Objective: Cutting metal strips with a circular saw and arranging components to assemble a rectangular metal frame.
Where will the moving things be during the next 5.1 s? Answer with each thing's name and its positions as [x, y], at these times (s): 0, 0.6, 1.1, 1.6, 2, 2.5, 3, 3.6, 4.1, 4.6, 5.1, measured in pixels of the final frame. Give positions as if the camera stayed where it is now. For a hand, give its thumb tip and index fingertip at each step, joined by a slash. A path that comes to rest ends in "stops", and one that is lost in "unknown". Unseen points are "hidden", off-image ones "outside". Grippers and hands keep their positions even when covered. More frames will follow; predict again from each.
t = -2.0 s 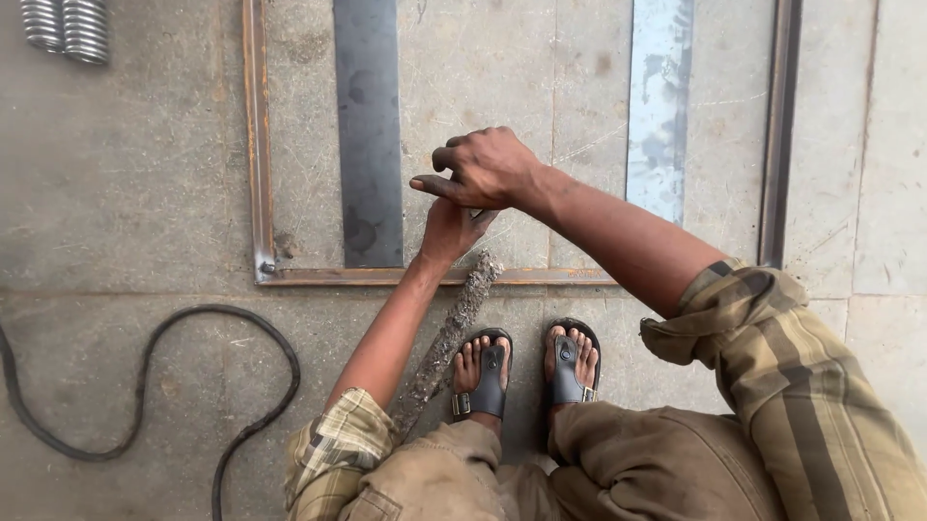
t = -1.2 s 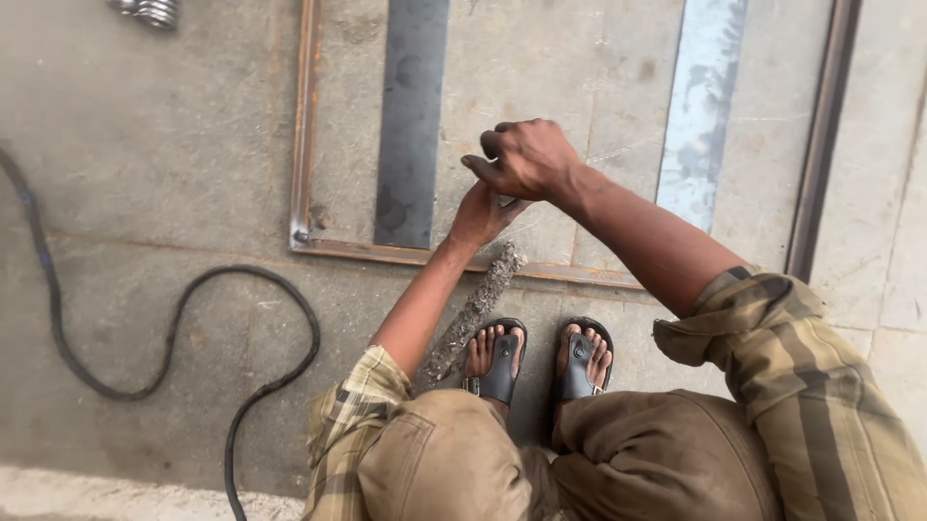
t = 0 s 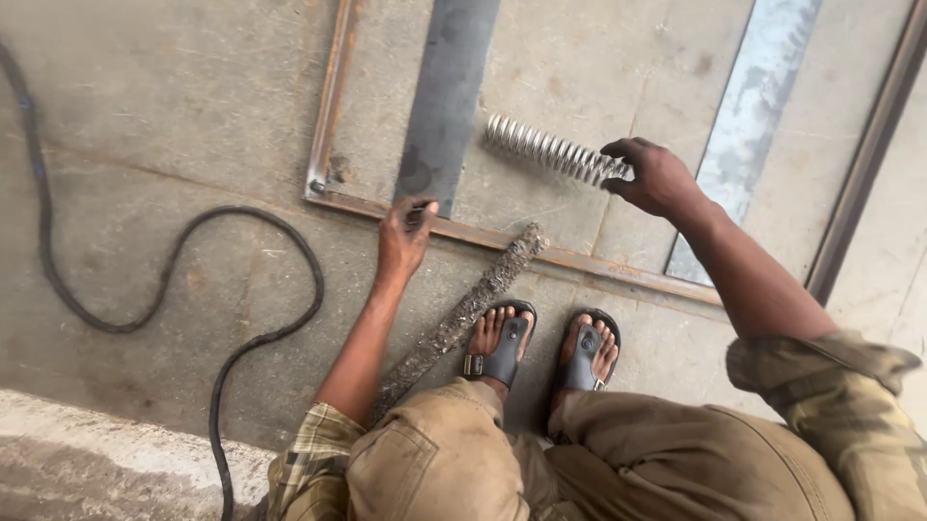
silver coil spring: [558, 151] [566, 162] [559, 162] [611, 153] [607, 155] [596, 156] [567, 170] [561, 182] stops
left hand: [436, 207]/[434, 203] [446, 222]/[443, 219] [450, 235]/[446, 232] [434, 238]/[431, 234] [421, 240]/[419, 235] [415, 251]/[413, 246] [322, 233]/[320, 229] [244, 159]/[221, 155] [247, 147]/[221, 139] [267, 157]/[242, 152] [241, 144]/[212, 137]
right hand: [603, 182]/[606, 151] [601, 203]/[611, 169] [600, 209]/[591, 150] [619, 170]/[631, 141] [625, 165]/[632, 140] [617, 165]/[627, 132] [592, 210]/[607, 173] [629, 102]/[635, 63] unknown

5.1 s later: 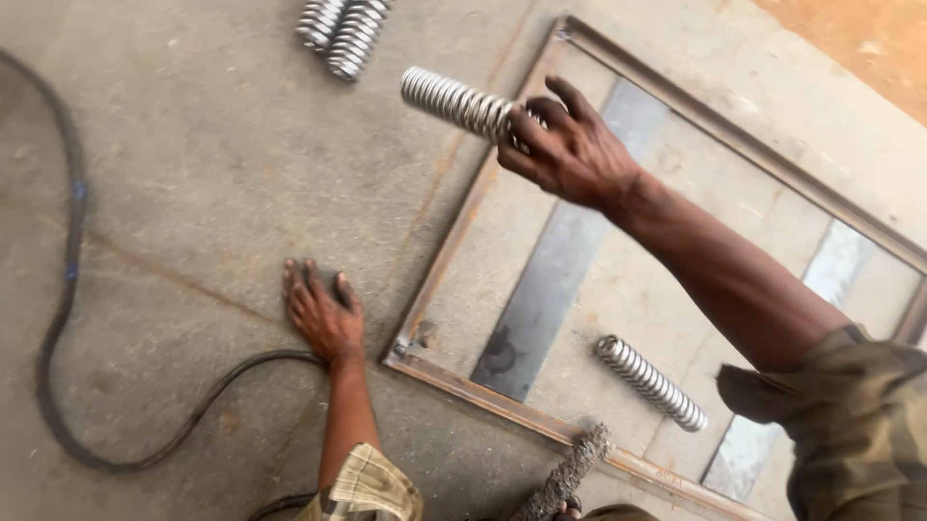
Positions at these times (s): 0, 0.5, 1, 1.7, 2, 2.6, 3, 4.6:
silver coil spring: [471, 107] [713, 339] [683, 362] [667, 366] [667, 366] [674, 374] stops
silver coil spring: [323, 19] hidden hidden hidden hidden hidden [334, 2] [809, 385]
left hand: [342, 274]/[308, 259] [343, 259]/[309, 247] [337, 263]/[306, 249] [343, 259]/[310, 245] [344, 259]/[311, 245] [349, 267]/[315, 255] [363, 272]/[326, 256] [561, 310]/[546, 293]
right hand: [531, 154]/[493, 146] [754, 372]/[767, 360] [718, 394]/[722, 366] [657, 422]/[687, 373] [660, 424]/[690, 371] [592, 130]/[605, 108] [315, 49]/[315, 11] [906, 396]/[876, 399]

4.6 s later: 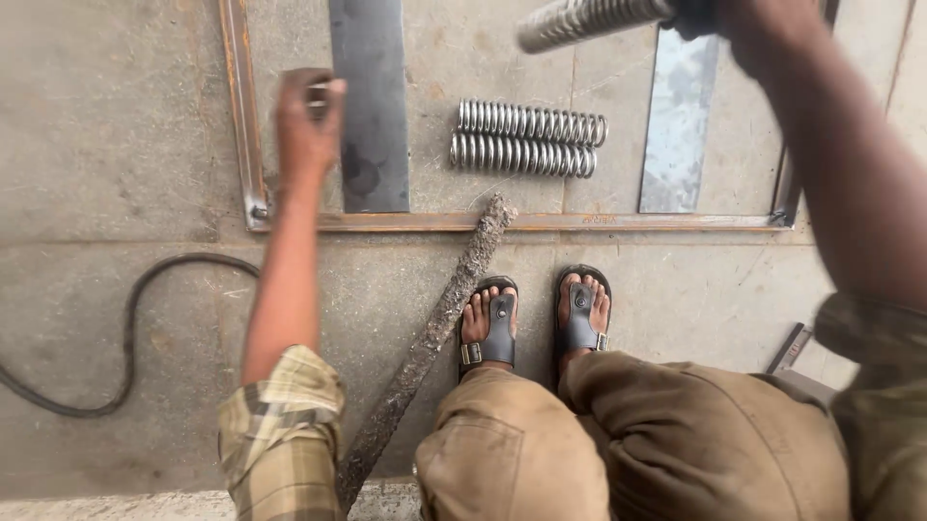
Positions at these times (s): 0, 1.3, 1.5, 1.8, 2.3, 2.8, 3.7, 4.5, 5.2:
silver coil spring: [597, 17] [554, 76] [554, 76] [554, 76] [554, 76] [554, 76] [543, 79] stops
left hand: [340, 86]/[330, 81] [417, 163]/[337, 127] [416, 169]/[339, 122] [413, 169]/[342, 121] [407, 165]/[332, 117] [441, 118]/[415, 102] [454, 76]/[462, 58] [454, 84]/[461, 62] [448, 86]/[458, 63]
right hand: outside [642, 133]/[717, 83] [644, 134]/[716, 82] [644, 132]/[714, 84] [641, 130]/[710, 78] [654, 77]/[665, 70] [610, 103]/[624, 83] [621, 104]/[619, 84] [627, 101]/[623, 80]

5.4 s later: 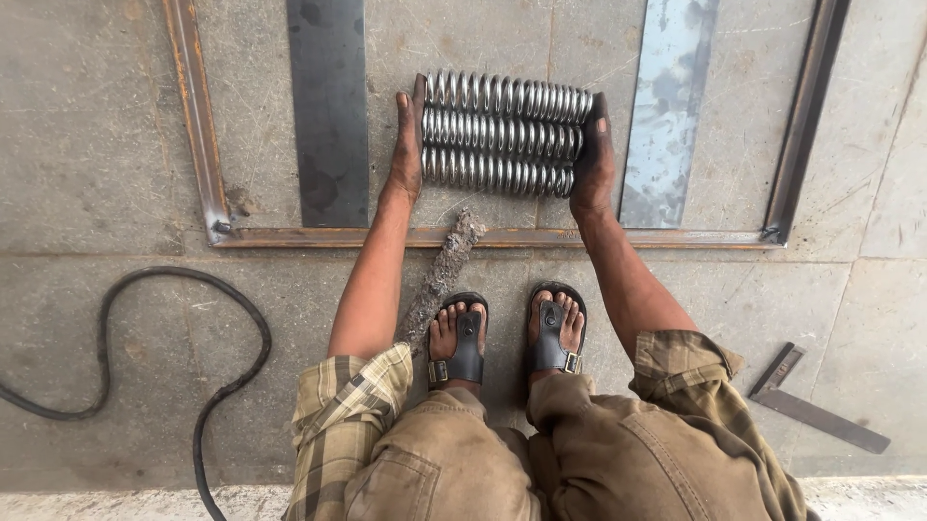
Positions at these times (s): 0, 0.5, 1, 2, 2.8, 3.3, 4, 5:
silver coil spring: [508, 97] [508, 97] [506, 98] [505, 94] [500, 96] [500, 96] [488, 87] [484, 85]
left hand: [399, 110]/[417, 78] [401, 112]/[416, 77] [404, 116]/[417, 80] [404, 153]/[382, 116] [408, 133]/[393, 102] [405, 146]/[396, 126] [411, 176]/[399, 145] [454, 176]/[443, 105]
right hand: [603, 127]/[602, 98] [609, 127]/[603, 98] [612, 125]/[601, 96] [501, 207]/[500, 84] [514, 176]/[543, 67] [590, 130]/[602, 107] [484, 138]/[500, 60] [486, 104]/[492, 61]

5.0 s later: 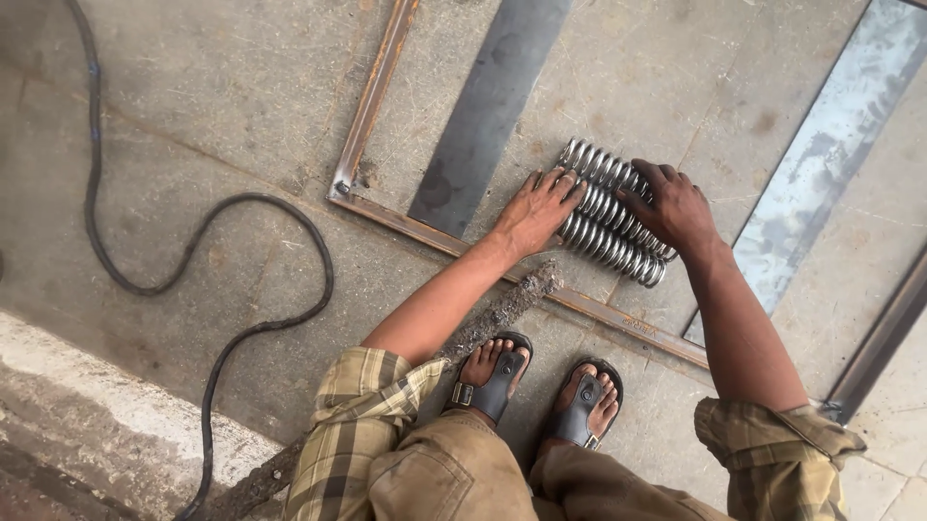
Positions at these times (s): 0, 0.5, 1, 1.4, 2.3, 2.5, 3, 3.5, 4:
silver coil spring: [601, 243] [601, 244] [605, 247] [612, 255] [334, 179] [200, 227] [206, 276] [200, 286] [200, 286]
silver coil spring: [616, 216] [619, 217] [624, 221] [626, 224] [353, 183] [209, 232] [234, 283] [227, 297] [227, 297]
silver coil spring: [623, 179] [640, 176] [649, 181] [712, 213] [746, 368] [733, 296] [340, 265] [343, 314] [343, 314]
left hand: [562, 241]/[581, 181] [561, 245]/[580, 184] [559, 246]/[584, 182] [575, 270]/[628, 195] [368, 234]/[332, 182] [248, 252]/[234, 228] [259, 309]/[198, 292] [310, 260]/[270, 237] [458, 209]/[405, 181]
right hand: [619, 195]/[637, 163] [634, 190]/[654, 163] [644, 203]/[672, 178] [699, 222]/[730, 208] [746, 374]/[739, 349] [702, 309]/[723, 278] [348, 295]/[358, 257] [436, 202]/[460, 184] [457, 183]/[494, 179]

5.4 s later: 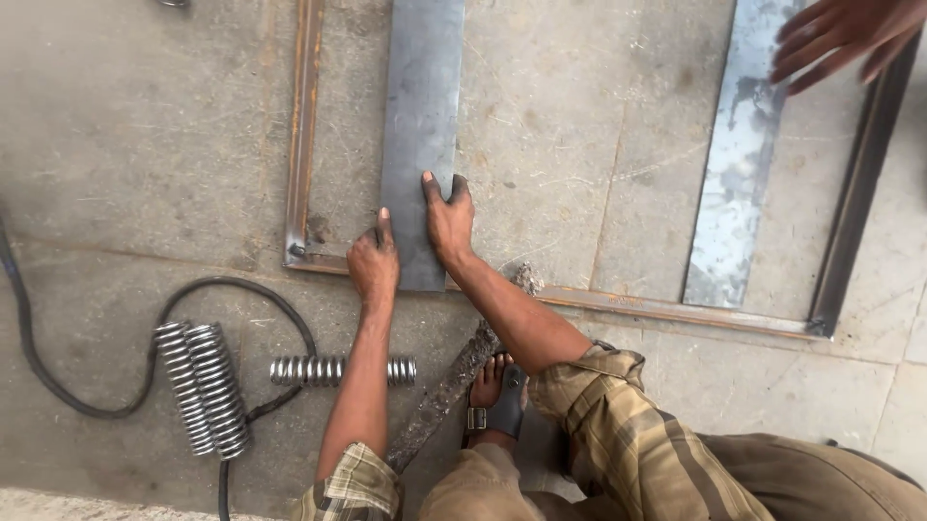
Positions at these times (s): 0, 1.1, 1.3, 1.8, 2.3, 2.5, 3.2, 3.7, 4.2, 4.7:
dark flat steel strip: [424, 116] [364, 95] [356, 87] [351, 98] [344, 127] [340, 125] [340, 51] [342, 71] [347, 68] [358, 82]
left hand: [385, 213]/[390, 241] [327, 195]/[334, 230] [338, 191]/[309, 200] [382, 246]/[356, 217] [377, 246]/[358, 219] [374, 240]/[355, 217] [365, 264]/[350, 232] [363, 266]/[352, 232] [379, 249]/[371, 240] [373, 254]/[365, 238]
right hand: [427, 176]/[443, 178] [365, 155]/[387, 156] [361, 154]/[388, 149] [365, 154]/[369, 153] [366, 166]/[376, 169] [366, 169]/[375, 166] [371, 62]/[378, 17] [379, 73]/[375, 28] [492, 144]/[481, 118] [583, 259]/[585, 235]

